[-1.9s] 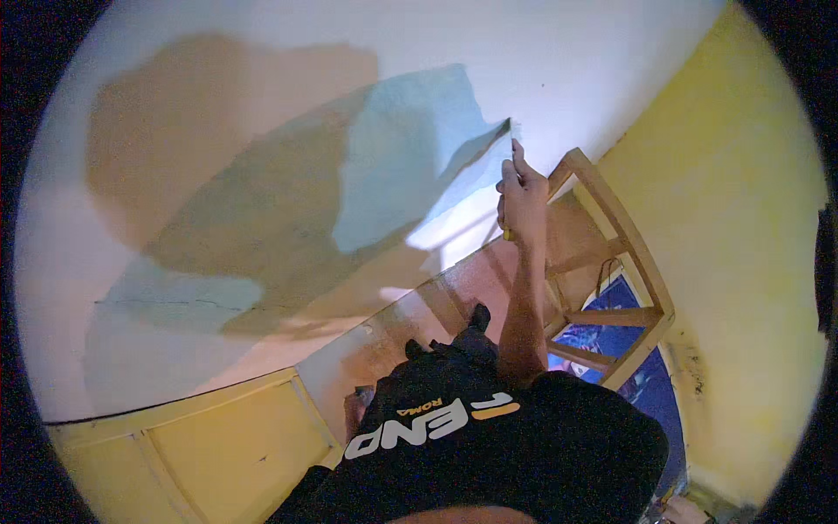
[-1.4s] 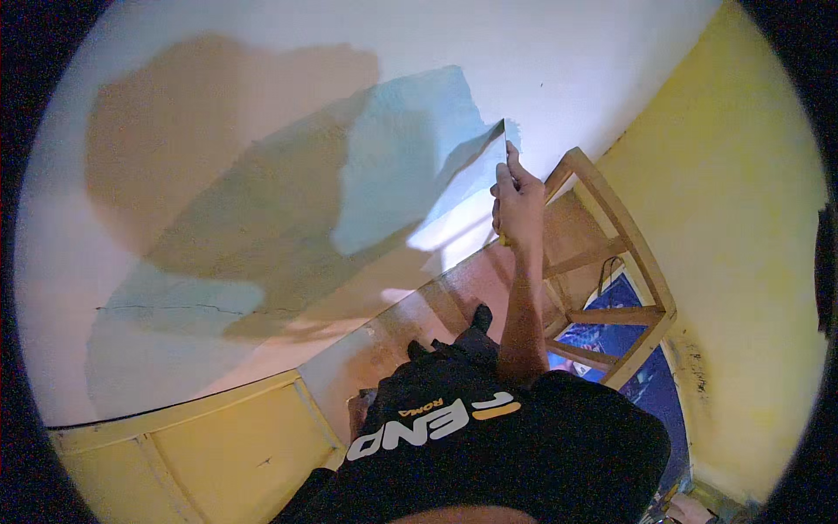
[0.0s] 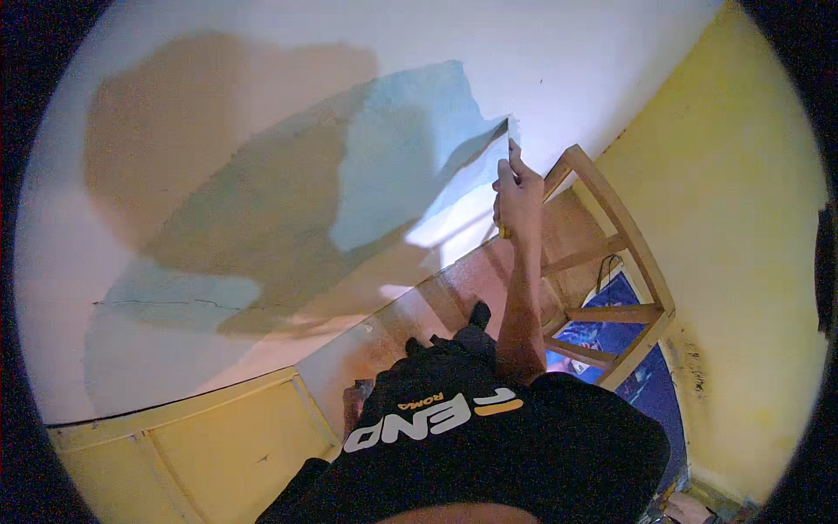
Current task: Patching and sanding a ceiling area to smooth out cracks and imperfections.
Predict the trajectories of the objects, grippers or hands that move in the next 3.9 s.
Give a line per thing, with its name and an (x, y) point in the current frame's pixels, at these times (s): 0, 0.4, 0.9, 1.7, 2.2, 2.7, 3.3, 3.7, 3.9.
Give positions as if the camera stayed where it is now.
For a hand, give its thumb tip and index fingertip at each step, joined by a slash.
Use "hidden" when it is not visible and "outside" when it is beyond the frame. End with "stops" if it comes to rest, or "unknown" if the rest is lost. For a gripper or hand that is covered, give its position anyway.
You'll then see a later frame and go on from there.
right hand: (505, 162)/(512, 146) (488, 156)/(496, 137) (501, 158)/(506, 140) (508, 162)/(511, 147) (499, 156)/(504, 139) stops

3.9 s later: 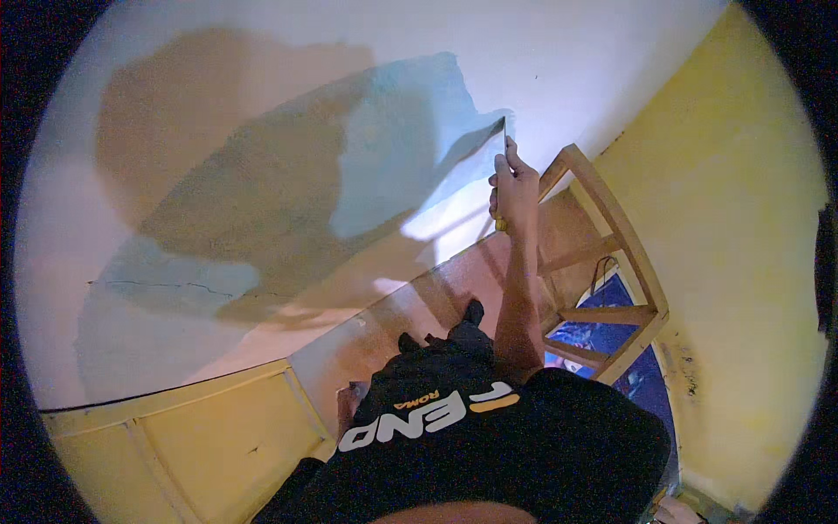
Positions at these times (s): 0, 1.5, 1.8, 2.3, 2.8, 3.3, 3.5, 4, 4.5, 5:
putty knife with yellow handle: (507, 160) (512, 213) (505, 165) (503, 164) (505, 168) (505, 163) (509, 163) (483, 170) (516, 182) (551, 221)
dark sandpaper piece: (357, 389) (346, 375) (356, 363) (353, 388) (357, 365) (357, 374) (354, 372) (366, 313) (426, 114) (483, 131)
left hand: (358, 384)/(357, 390) (347, 366)/(347, 372) (353, 358)/(352, 363) (354, 368)/(352, 374) (355, 363)/(353, 369) (357, 365)/(354, 370) (358, 364)/(354, 368) (367, 324)/(367, 313) (442, 150)/(456, 116) (473, 155)/(491, 127)
right hand: (504, 155)/(507, 142) (511, 206)/(513, 191) (498, 168)/(502, 151) (495, 162)/(500, 147) (498, 164)/(503, 149) (496, 160)/(503, 146) (496, 161)/(501, 149) (473, 172)/(483, 148) (504, 183)/(517, 162) (544, 218)/(556, 202)

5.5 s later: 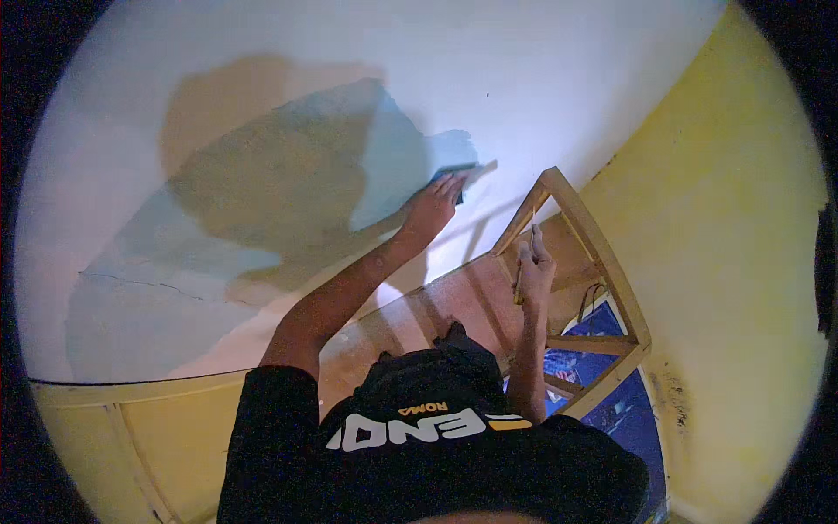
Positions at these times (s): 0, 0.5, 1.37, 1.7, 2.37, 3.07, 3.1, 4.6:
putty knife with yellow handle: (532, 242) (522, 250) (524, 248) (526, 260) (523, 250) (515, 239) (518, 240) (505, 245)
dark sandpaper piece: (453, 183) (467, 166) (422, 237) (348, 181) (314, 281) (328, 185) (358, 186) (161, 288)
left hand: (444, 199)/(457, 176) (464, 186)/(475, 161) (436, 256)/(439, 249) (381, 214)/(372, 171) (312, 287)/(304, 270) (330, 214)/(320, 184) (357, 216)/(358, 183) (189, 268)/(160, 264)
right hand: (523, 243)/(534, 223) (518, 248)/(525, 226) (518, 253)/(524, 231) (519, 261)/(524, 239) (515, 256)/(524, 236) (507, 242)/(517, 219) (508, 244)/(518, 222) (494, 248)/(496, 225)

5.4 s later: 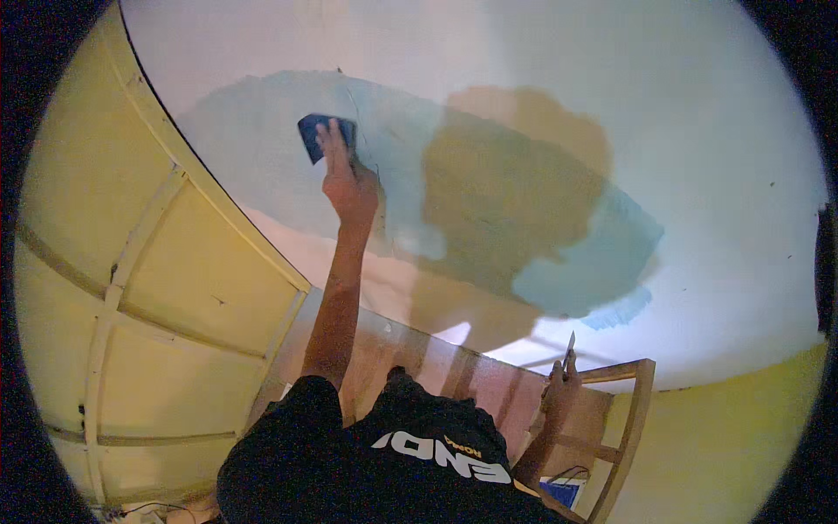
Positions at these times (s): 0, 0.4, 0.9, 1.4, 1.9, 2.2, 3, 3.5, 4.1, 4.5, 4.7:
putty knife with yellow handle: (566, 364) (542, 345) (506, 335) (511, 371) (520, 349) (551, 381) (561, 380) (576, 337) (599, 307) stops
dark sandpaper piece: (326, 138) (297, 217) (280, 119) (274, 201) (360, 239) (353, 240) (452, 323) (471, 272) (432, 299) (429, 308) (431, 314)
left hand: (349, 162)/(330, 124) (306, 216)/(290, 203) (293, 138)/(277, 108) (274, 198)/(264, 191) (377, 240)/(364, 234) (355, 244)/(341, 235) (433, 337)/(456, 321) (451, 286)/(468, 269) (414, 307)/(419, 300) (411, 314)/(416, 309) (411, 318)/(416, 313)
right hand: (557, 363)/(569, 350) (534, 347)/(546, 331) (497, 341)/(509, 325) (499, 374)/(516, 366) (507, 353)/(525, 339) (532, 378)/(556, 363) (554, 384)/(575, 368) (565, 334)/(584, 326) (581, 305)/(606, 300) (584, 308)/(610, 304) (577, 308)/(608, 305)

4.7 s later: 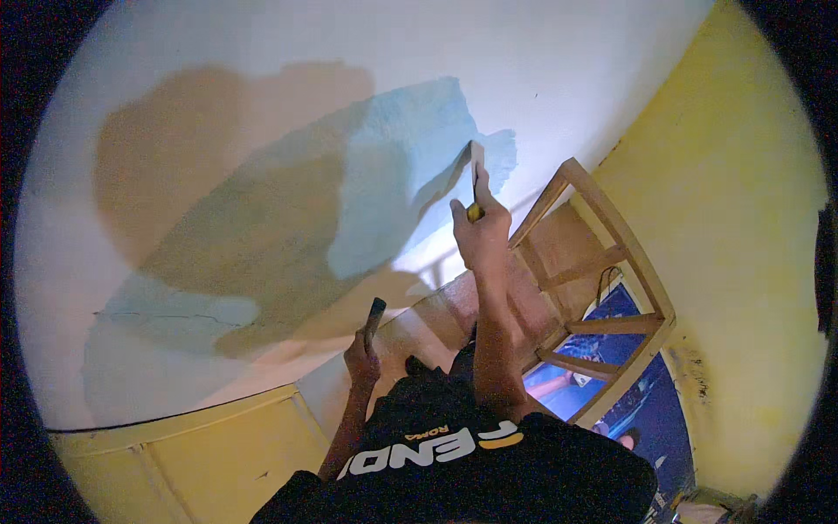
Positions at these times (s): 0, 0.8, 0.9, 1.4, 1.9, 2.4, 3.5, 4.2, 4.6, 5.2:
putty knife with yellow handle: (475, 179) (483, 174) (487, 171) (489, 164) (486, 169) (481, 175) (492, 173) (506, 170) stops
dark sandpaper piece: (375, 317) (374, 311) (375, 313) (339, 305) (267, 280) stops
left hand: (366, 336)/(365, 329) (365, 332)/(364, 328) (366, 334)/(364, 330) (348, 332)/(342, 319) (292, 296)/(278, 272) (293, 294)/(279, 270) (297, 293)/(284, 268) (296, 292)/(284, 266) (292, 292)/(283, 266) (288, 293)/(280, 268)
right hand: (463, 197)/(485, 166) (472, 194)/(492, 159) (473, 190)/(496, 158) (475, 190)/(496, 160) (474, 193)/(494, 164) (471, 191)/(491, 163) (475, 187)/(496, 157) (483, 184)/(503, 154) (482, 181)/(501, 158) (484, 176)/(505, 151)

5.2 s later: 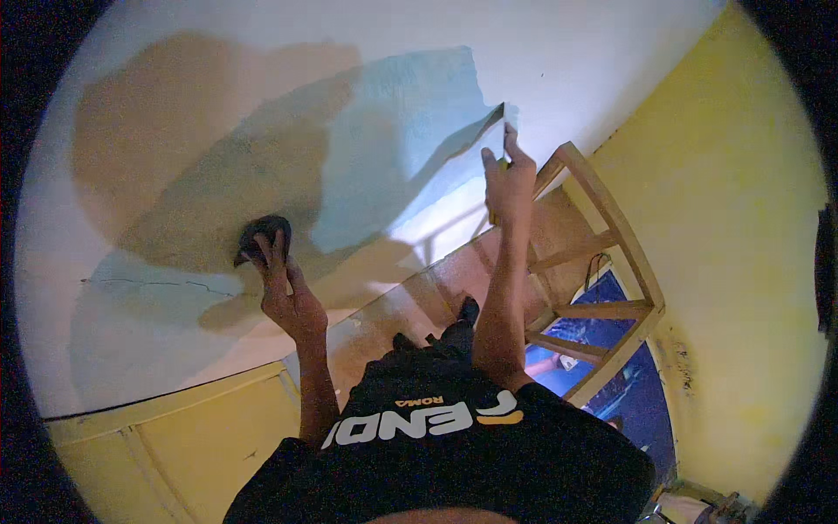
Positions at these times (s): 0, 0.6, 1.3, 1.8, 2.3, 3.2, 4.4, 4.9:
putty knife with yellow handle: (505, 144) (503, 143) (507, 143) (508, 142) (513, 144) (492, 147) (485, 147) (487, 163)
right hand: (485, 150)/(506, 127) (483, 147)/(507, 121) (486, 140)/(511, 116) (488, 141)/(510, 120) (490, 145)/(511, 121) (474, 151)/(497, 129) (466, 152)/(489, 130) (493, 151)/(480, 149)

